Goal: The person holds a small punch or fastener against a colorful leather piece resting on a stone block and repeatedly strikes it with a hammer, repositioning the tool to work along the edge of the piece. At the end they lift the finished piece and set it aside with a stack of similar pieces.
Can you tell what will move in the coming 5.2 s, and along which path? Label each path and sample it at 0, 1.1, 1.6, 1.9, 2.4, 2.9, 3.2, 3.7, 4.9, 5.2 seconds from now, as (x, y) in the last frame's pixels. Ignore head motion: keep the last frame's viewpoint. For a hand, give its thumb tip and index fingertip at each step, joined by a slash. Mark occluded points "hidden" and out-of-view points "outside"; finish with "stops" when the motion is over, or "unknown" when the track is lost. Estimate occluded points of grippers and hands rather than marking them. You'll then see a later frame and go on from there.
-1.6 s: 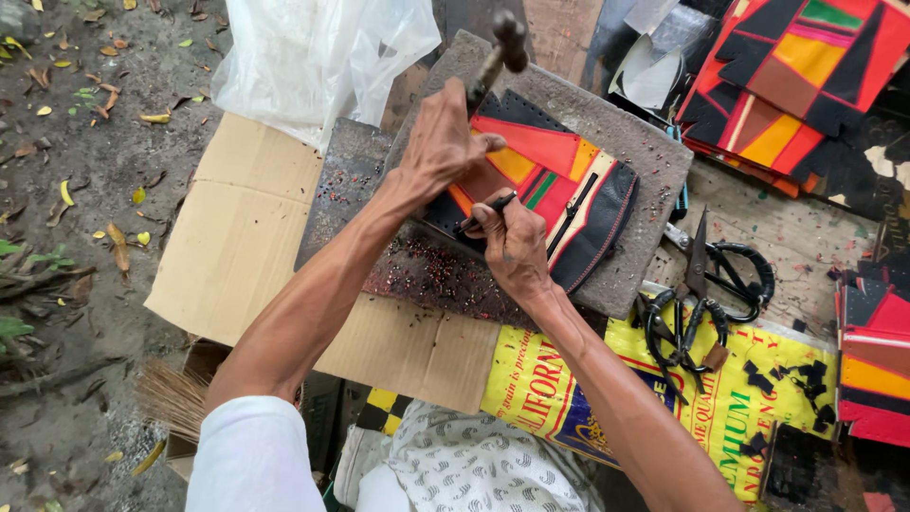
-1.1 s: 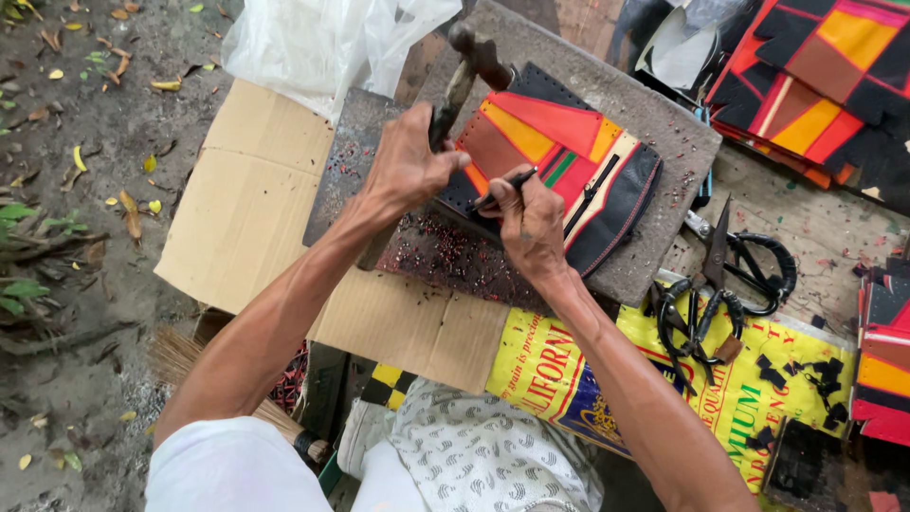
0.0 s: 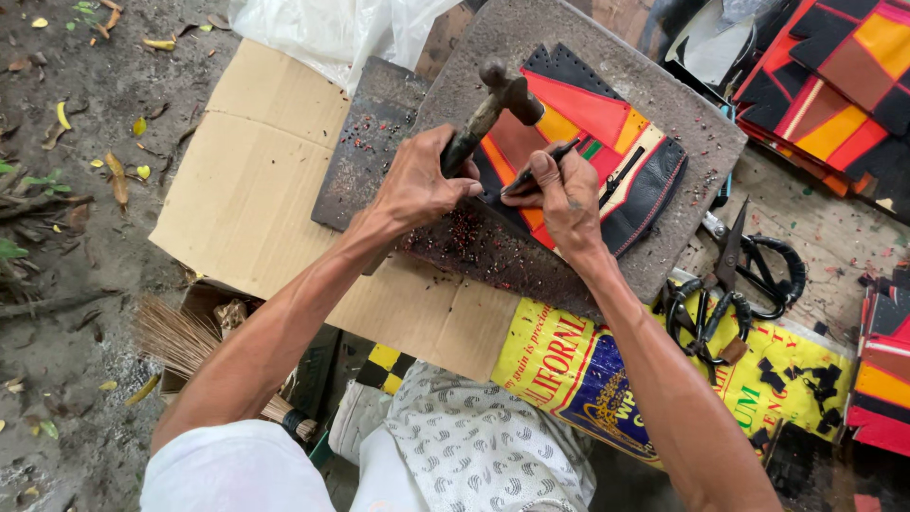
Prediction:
ball-peen hammer: (462, 145) (446, 131) (450, 125) (459, 119) (459, 120) (473, 123) (471, 126) (474, 130) (484, 123) (477, 121)
small metal hole punch: (540, 166) (542, 168) (544, 169) (545, 165) (543, 169) (559, 162) (553, 159) (550, 165) stops
left hand: (477, 186)/(461, 166) (484, 184)/(454, 162) (479, 162)/(460, 156) (484, 169)/(472, 150) (494, 169)/(472, 152) (510, 156)/(486, 151) (513, 159)/(484, 160) (519, 172)/(484, 158) (509, 175)/(488, 149) (504, 170)/(482, 149)
right hand: (543, 154)/(534, 169) (544, 154)/(534, 166) (543, 156)/(535, 168) (543, 154)/(535, 169) (543, 155)/(534, 168) (551, 154)/(539, 169) (521, 164)/(525, 160) (527, 165)/(524, 171) stops

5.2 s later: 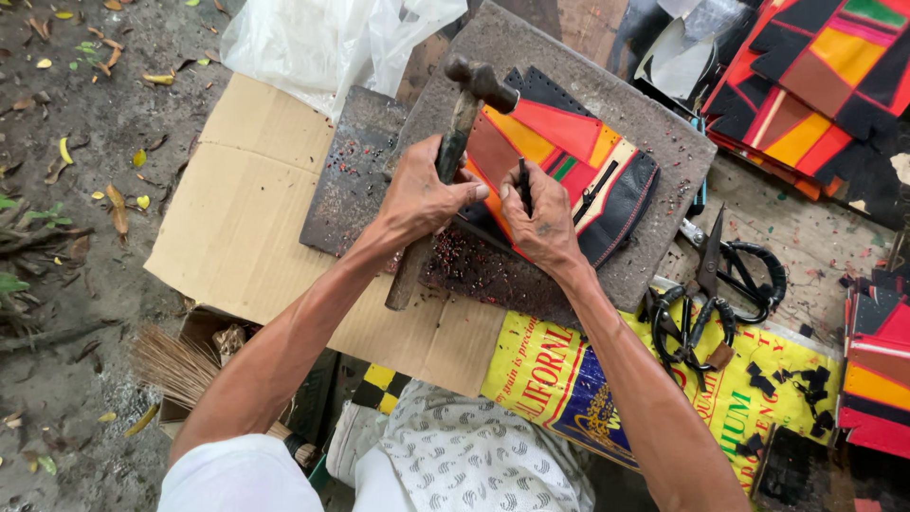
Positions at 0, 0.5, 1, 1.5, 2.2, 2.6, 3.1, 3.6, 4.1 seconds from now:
ball-peen hammer: (455, 142) (464, 141) (469, 149) (444, 158) (457, 165) (458, 165) (461, 163) (420, 129) (408, 152)
small metal hole punch: (523, 182) (528, 178) (527, 182) (546, 170) (615, 178) (594, 195) (511, 198) stops
left hand: (484, 188)/(462, 169) (488, 185)/(467, 167) (488, 192)/(465, 171) (464, 209)/(445, 179) (465, 211)/(455, 178) (465, 210)/(453, 180) (468, 204)/(457, 177) (443, 149)/(404, 144) (441, 170)/(396, 165)
right hand: (507, 188)/(510, 191) (505, 184)/(506, 188) (508, 186)/(511, 188) (527, 165)/(532, 188) (641, 148)/(608, 170) (563, 201)/(578, 191) (503, 194)/(504, 199) (500, 192)/(503, 198) (492, 192)/(500, 198)

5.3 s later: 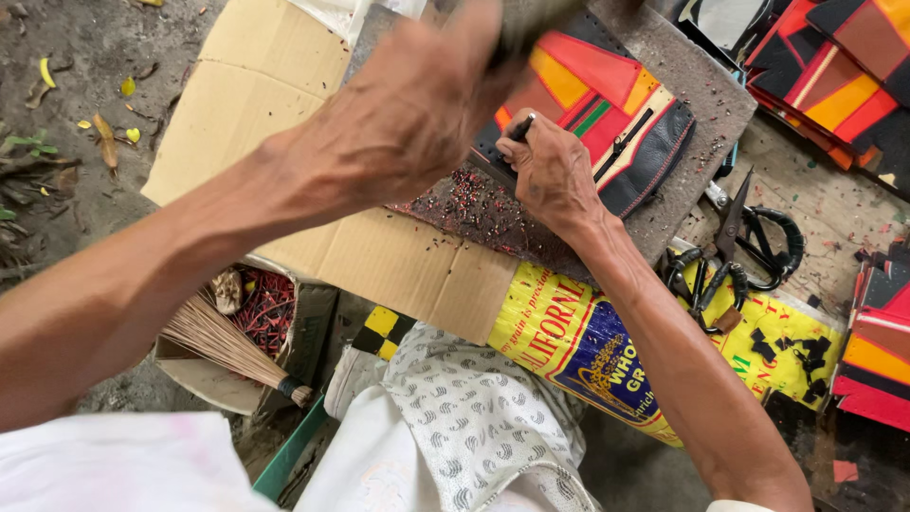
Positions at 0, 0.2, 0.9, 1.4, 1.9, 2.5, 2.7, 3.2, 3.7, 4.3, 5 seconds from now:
ball-peen hammer: (515, 28) (476, 93) (479, 105) (491, 108) (483, 100) (477, 107) (491, 102) (532, 50) (460, 130) (457, 149) (509, 110)
small metal hole punch: (519, 131) (520, 133) (527, 142) (528, 141) (529, 141) (530, 153) (538, 146) (534, 152) (539, 152) (558, 156) (545, 162)
left hand: (518, 64)/(494, 60) (480, 123)/(431, 114) (483, 130)/(447, 119) (506, 124)/(468, 111) (486, 132)/(440, 116) (477, 137)/(428, 129) (498, 128)/(456, 110) (543, 91)/(512, 80) (458, 161)/(424, 164) (453, 173)/(417, 173) (504, 151)/(470, 137)
right hand: (506, 144)/(518, 138) (507, 142)/(516, 140) (520, 137)/(526, 140) (514, 145)/(527, 144) (515, 148)/(525, 145) (534, 140)/(530, 133) (525, 150)/(533, 158) (518, 160)/(535, 160) (529, 156)/(536, 153) (546, 154)/(548, 161) (529, 166)/(543, 168)

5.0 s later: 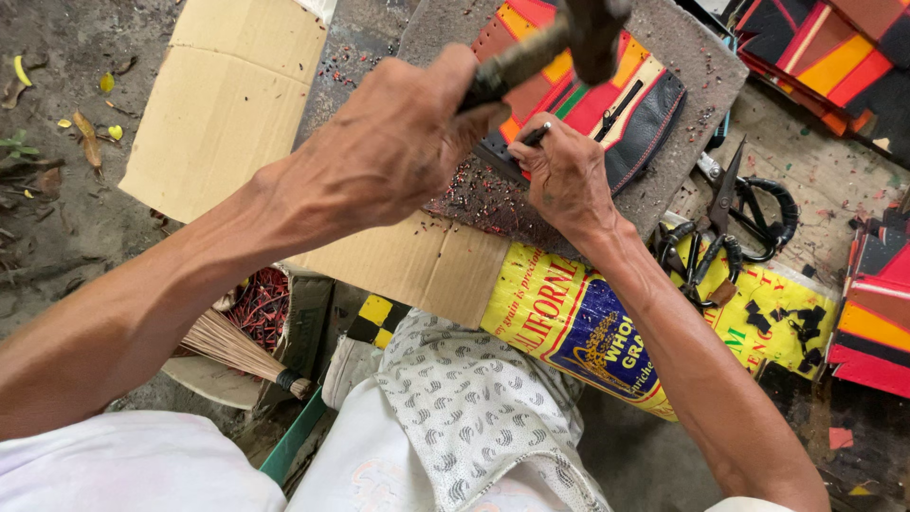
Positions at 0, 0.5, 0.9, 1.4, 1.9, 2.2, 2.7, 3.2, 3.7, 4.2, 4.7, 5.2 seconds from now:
ball-peen hammer: (491, 78) (500, 92) (465, 106) (450, 145) (442, 120) (431, 109) (406, 39) (433, 45) (469, 88) (464, 86) (424, 38) (465, 73)
small metal hole punch: (533, 137) (531, 136) (527, 139) (657, 159) (663, 152) (684, 144) (659, 153) (609, 136) (551, 114) (531, 115) (527, 113) (518, 114)
colorful leather panel with zipper: (573, 97) (573, 97) (573, 97) (565, 103) (551, 67) (554, 70) (539, 79) (539, 82) (543, 79) stops
left hand: (487, 122)/(452, 109) (507, 111)/(474, 95) (471, 126)/(430, 122) (443, 170)/(411, 165) (443, 141)/(408, 140) (427, 134)/(401, 133) (413, 68)/(389, 56) (439, 81)/(417, 71) (472, 134)/(454, 97) (466, 120)/(453, 101) (438, 79)/(408, 65) (491, 108)/(437, 98)
right hand: (516, 141)/(531, 143) (517, 144)/(528, 139) (514, 147)/(524, 136) (656, 142)/(643, 156) (667, 138)/(656, 149) (690, 128)/(676, 139) (659, 143)/(644, 153) (605, 129)/(599, 140) (542, 103)/(540, 114) (514, 116)/(521, 121) (511, 114)/(516, 119) (503, 123)/(509, 112)

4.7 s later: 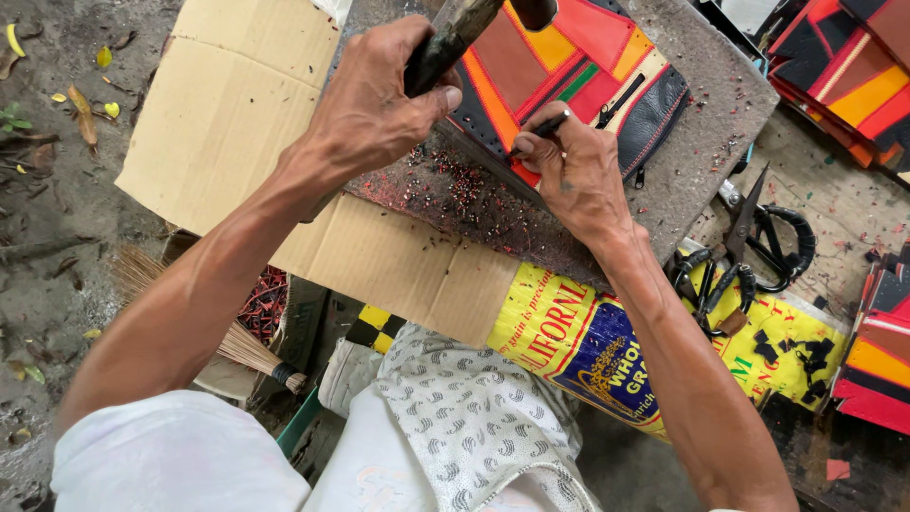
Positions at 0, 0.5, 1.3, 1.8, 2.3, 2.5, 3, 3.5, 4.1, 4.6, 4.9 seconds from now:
ball-peen hammer: (441, 50) (485, 99) (481, 117) (436, 133) (479, 66) (501, 91) (475, 43) (453, 69) (516, 112) (491, 37) (488, 117)
small metal hole punch: (543, 131) (534, 131) (522, 132) (567, 132) (573, 152) (577, 145) (556, 144) (555, 143) (548, 139) (542, 142) (537, 141)
left hand: (453, 93)/(422, 77) (511, 139)/(453, 123) (492, 119)/(449, 99) (437, 155)/(401, 151) (487, 115)/(465, 95) (499, 131)/(483, 105) (491, 71)/(461, 58) (476, 101)/(428, 88) (537, 139)/(494, 113) (540, 86)/(519, 78) (491, 146)/(456, 130)
right hand: (526, 131)/(531, 135) (517, 139)/(524, 129) (505, 143)/(518, 138) (566, 119)/(568, 130) (561, 144)/(563, 152) (563, 138)/(559, 145) (542, 136)/(548, 145) (538, 138)/(543, 145) (527, 139)/(539, 145) (524, 143)/(536, 149) (523, 145)/(535, 133)

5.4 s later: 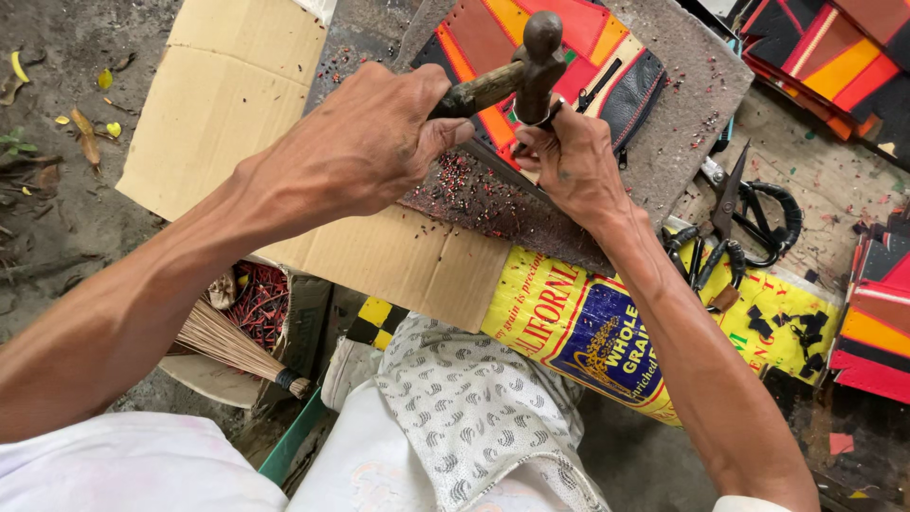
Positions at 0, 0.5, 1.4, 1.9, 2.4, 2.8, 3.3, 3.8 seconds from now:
ball-peen hammer: (462, 98) (481, 82) (505, 26) (486, 102) (491, 91) (510, 99) (501, 88) (483, 104)
left hand: (465, 126)/(422, 121) (493, 109)/(462, 93) (506, 63)/(502, 47) (481, 137)/(442, 117) (491, 125)/(463, 103) (510, 117)/(481, 102) (507, 108)/(488, 79) (488, 134)/(455, 116)
right hand: (525, 126)/(525, 117) (518, 133)/(529, 142) (513, 137)/(528, 138) (524, 129)/(539, 136) (527, 130)/(534, 141) (520, 142)/(536, 142) (513, 147)/(533, 143) (522, 144)/(542, 153)

